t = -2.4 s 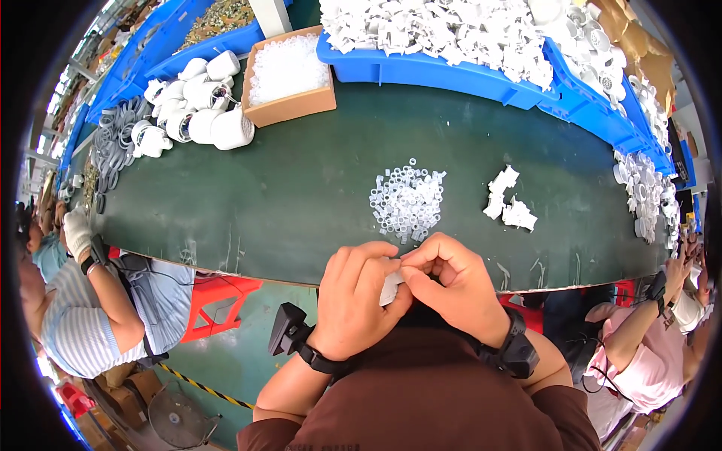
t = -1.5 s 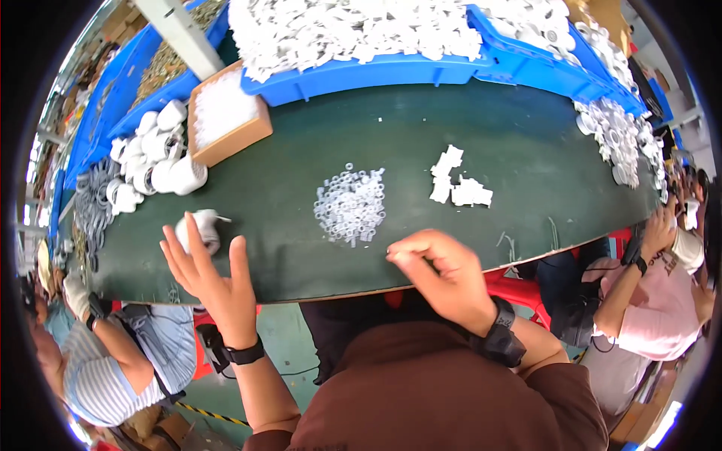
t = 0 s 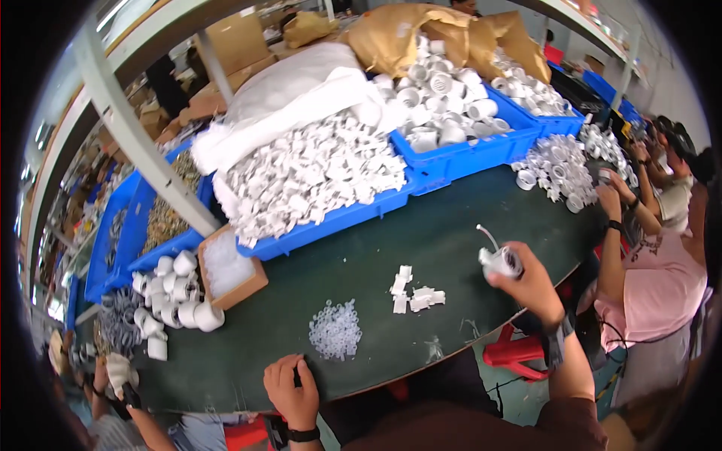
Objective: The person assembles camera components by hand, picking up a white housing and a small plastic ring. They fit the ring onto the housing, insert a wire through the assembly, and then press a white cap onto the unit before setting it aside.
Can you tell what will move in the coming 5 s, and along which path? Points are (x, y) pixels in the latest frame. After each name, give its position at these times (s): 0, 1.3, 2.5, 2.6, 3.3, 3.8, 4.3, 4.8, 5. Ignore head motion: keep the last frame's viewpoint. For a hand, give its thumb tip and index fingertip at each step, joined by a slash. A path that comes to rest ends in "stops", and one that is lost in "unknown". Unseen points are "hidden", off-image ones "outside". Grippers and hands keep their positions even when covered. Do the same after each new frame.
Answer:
white camera housing with wire: (502, 264) (325, 386) (321, 399) (322, 400) (307, 387) (304, 384) (307, 380) (311, 386) (319, 390)
small white plastic cap: (399, 303) (399, 303) (353, 365) (353, 366) (332, 377) (333, 377) (334, 375) (319, 373) (319, 372)
left hand: (298, 364)/(296, 359) (343, 378)/(342, 369) (344, 383)/(357, 383) (342, 384)/(356, 384) (327, 379)/(323, 362) (334, 384)/(328, 364) (334, 381)/(330, 365) (328, 378)/(327, 367) (321, 378)/(324, 368)
right hand: (494, 279)/(505, 249) (355, 372)/(351, 368) (369, 369)/(346, 353) (370, 368)/(346, 354) (343, 387)/(328, 365) (346, 387)/(334, 369) (343, 388)/(335, 367) (337, 376)/(326, 361) (339, 371)/(332, 367)

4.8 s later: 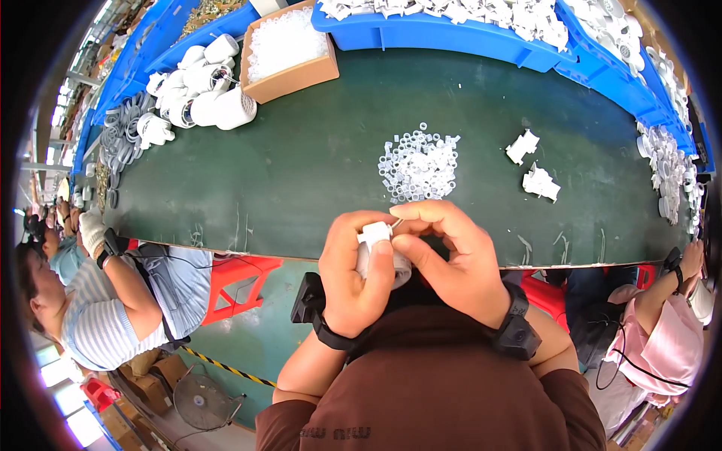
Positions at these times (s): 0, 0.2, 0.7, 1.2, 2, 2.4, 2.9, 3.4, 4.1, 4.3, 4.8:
white camera housing with wire: (382, 262) (387, 274) (400, 259) (400, 259) (403, 263) (400, 266) (397, 265) (294, 199) (167, 152) stops
small white plastic cap: (376, 233) (379, 231) (417, 243) (416, 244) (414, 250) (409, 253) (408, 247) (314, 201) hidden hidden hidden
small translucent plastic ring: hidden hidden hidden (446, 191) (461, 219) (418, 251) (415, 244) hidden hidden hidden hidden
left hand: (384, 244)/(386, 226) (375, 241)/(383, 226) (407, 254)/(415, 230) (407, 255)/(414, 229) (410, 259)/(416, 237) (411, 261)/(408, 236) (407, 255)/(404, 246) (306, 220)/(296, 190) (375, 218)/(374, 194) (380, 218)/(378, 199) (389, 214)/(385, 197)
right hand: (400, 245)/(395, 218) (405, 240)/(401, 230) (462, 196)/(462, 190) (455, 195)/(457, 189) (463, 218)/(459, 208) (427, 253)/(415, 241) (426, 244)/(414, 233) (466, 235)/(457, 228) (498, 192)/(538, 141) (477, 184)/(505, 135) (512, 206)/(534, 181)

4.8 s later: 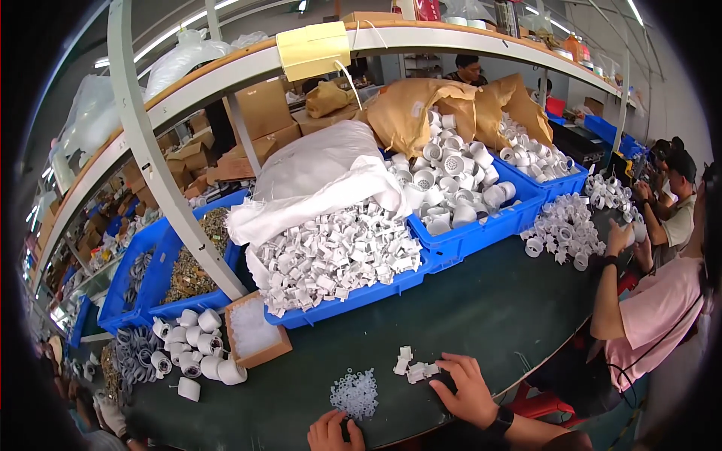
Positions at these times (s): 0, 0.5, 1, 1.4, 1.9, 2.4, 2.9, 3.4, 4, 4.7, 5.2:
white camera housing with wire: hidden hidden hidden hidden hidden (521, 317) (521, 317) (488, 366) (304, 441) (313, 435) (345, 433)

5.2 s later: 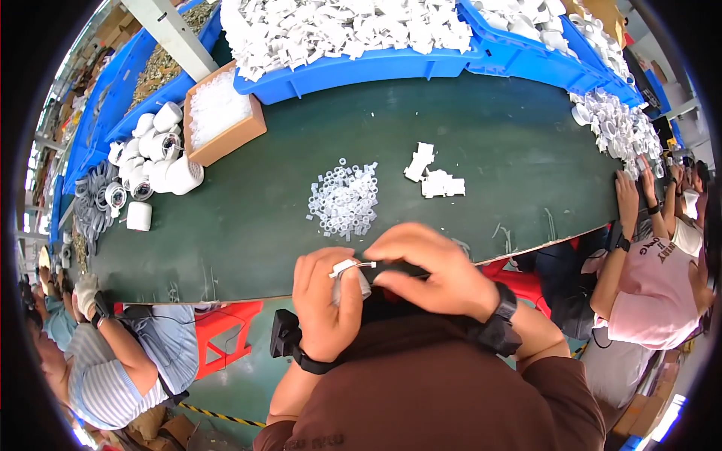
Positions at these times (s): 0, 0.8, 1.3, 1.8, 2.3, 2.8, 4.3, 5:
white camera housing with wire: (351, 284) (316, 301) (286, 313) (263, 312) (268, 290) (265, 302) (295, 296) (298, 296)
small white plastic cap: (440, 178) (451, 173) (359, 253) (378, 255) (345, 270) (333, 271) (347, 266) (354, 272)
small translucent plastic ring: hidden hidden hidden hidden hidden hidden (385, 211) (387, 260)
left hand: (351, 271)/(349, 263) (350, 273)/(351, 268) (363, 287)/(363, 275) (341, 282)/(342, 272) (333, 277)/(328, 242) (341, 280)/(332, 253) (347, 276)/(341, 257) (352, 281)/(349, 261)
right hand: (388, 265)/(381, 249) (449, 173)/(437, 161) (369, 263)/(355, 240) (383, 274)/(359, 243) (356, 286)/(334, 251) (350, 282)/(336, 249) (391, 209)/(390, 203) (389, 252)/(378, 250)

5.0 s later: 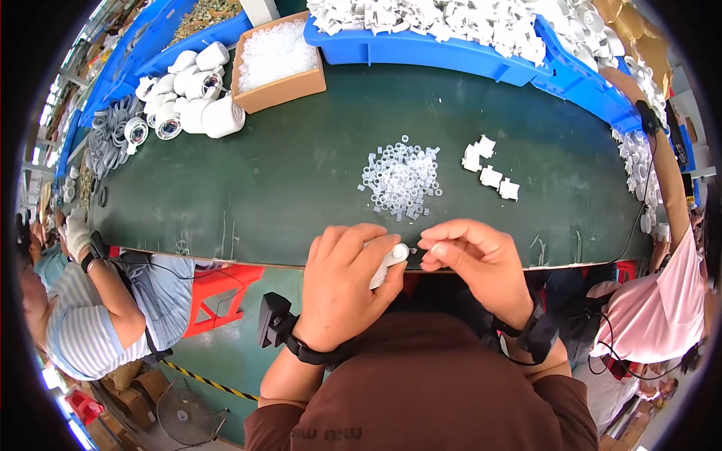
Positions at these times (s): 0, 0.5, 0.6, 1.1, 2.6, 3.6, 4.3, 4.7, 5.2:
white camera housing with wire: (386, 266) (381, 267) (379, 267) (383, 269) (130, 155) stops
white camera housing with wire: hidden hidden hidden hidden (634, 221) (438, 230) (404, 265) stops
small translucent plastic ring: (434, 248) (401, 255) (398, 254) (400, 248) hidden hidden hidden hidden hidden
left hand: (391, 263)/(395, 241) (393, 265)/(390, 242) (393, 266)/(387, 242) (391, 260)/(390, 249) (335, 224)/(323, 194) (419, 267)/(402, 211) (413, 260)/(416, 235) (412, 256)/(417, 243) (407, 255)/(408, 246)
right hand: (439, 240)/(427, 235) (408, 252)/(394, 247) (405, 253)/(394, 248) (410, 246)/(396, 237) (545, 208)/(543, 206) (439, 270)/(454, 198) (428, 260)/(422, 250) (429, 251)/(426, 243) (510, 203)/(510, 180)

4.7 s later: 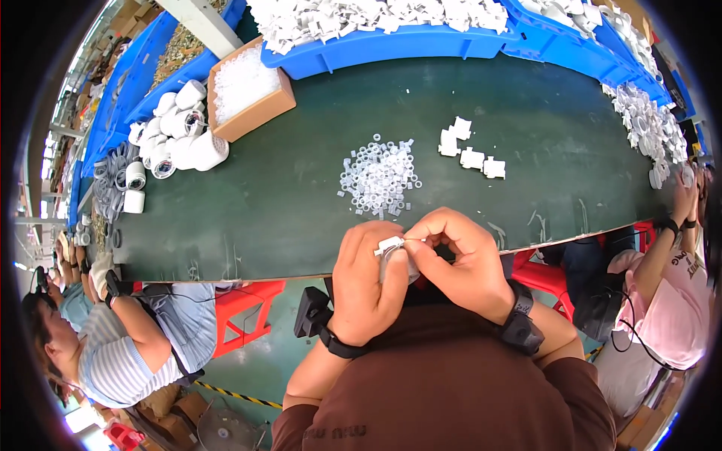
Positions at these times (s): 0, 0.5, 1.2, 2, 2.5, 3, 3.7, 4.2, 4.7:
white camera housing with wire: (396, 262) (390, 264) (387, 274) (378, 253) (362, 266) (368, 270) (389, 264) (399, 278) hidden
small white plastic cap: (494, 168) (490, 171) (413, 227) (384, 244) (366, 248) (376, 256) (395, 250) hidden hidden
small translucent plastic ring: hidden hidden hidden (411, 186) (411, 186) (422, 195) (400, 249) hidden hidden
left hand: (397, 254)/(400, 241) (391, 254)/(392, 245) (387, 257)/(392, 247) (381, 257)/(376, 225) (378, 253)/(369, 234) (377, 264)/(377, 240) (394, 261)/(395, 236) (375, 257)/(365, 242) (375, 246)/(362, 238)
right hand: (413, 247)/(409, 239) (497, 182)/(492, 158) (421, 241)/(403, 212) (390, 264)/(385, 232) (390, 254)/(382, 227) (434, 199)/(434, 190) (415, 250)/(405, 242) (370, 251)/(371, 242) (373, 238)/(376, 239)

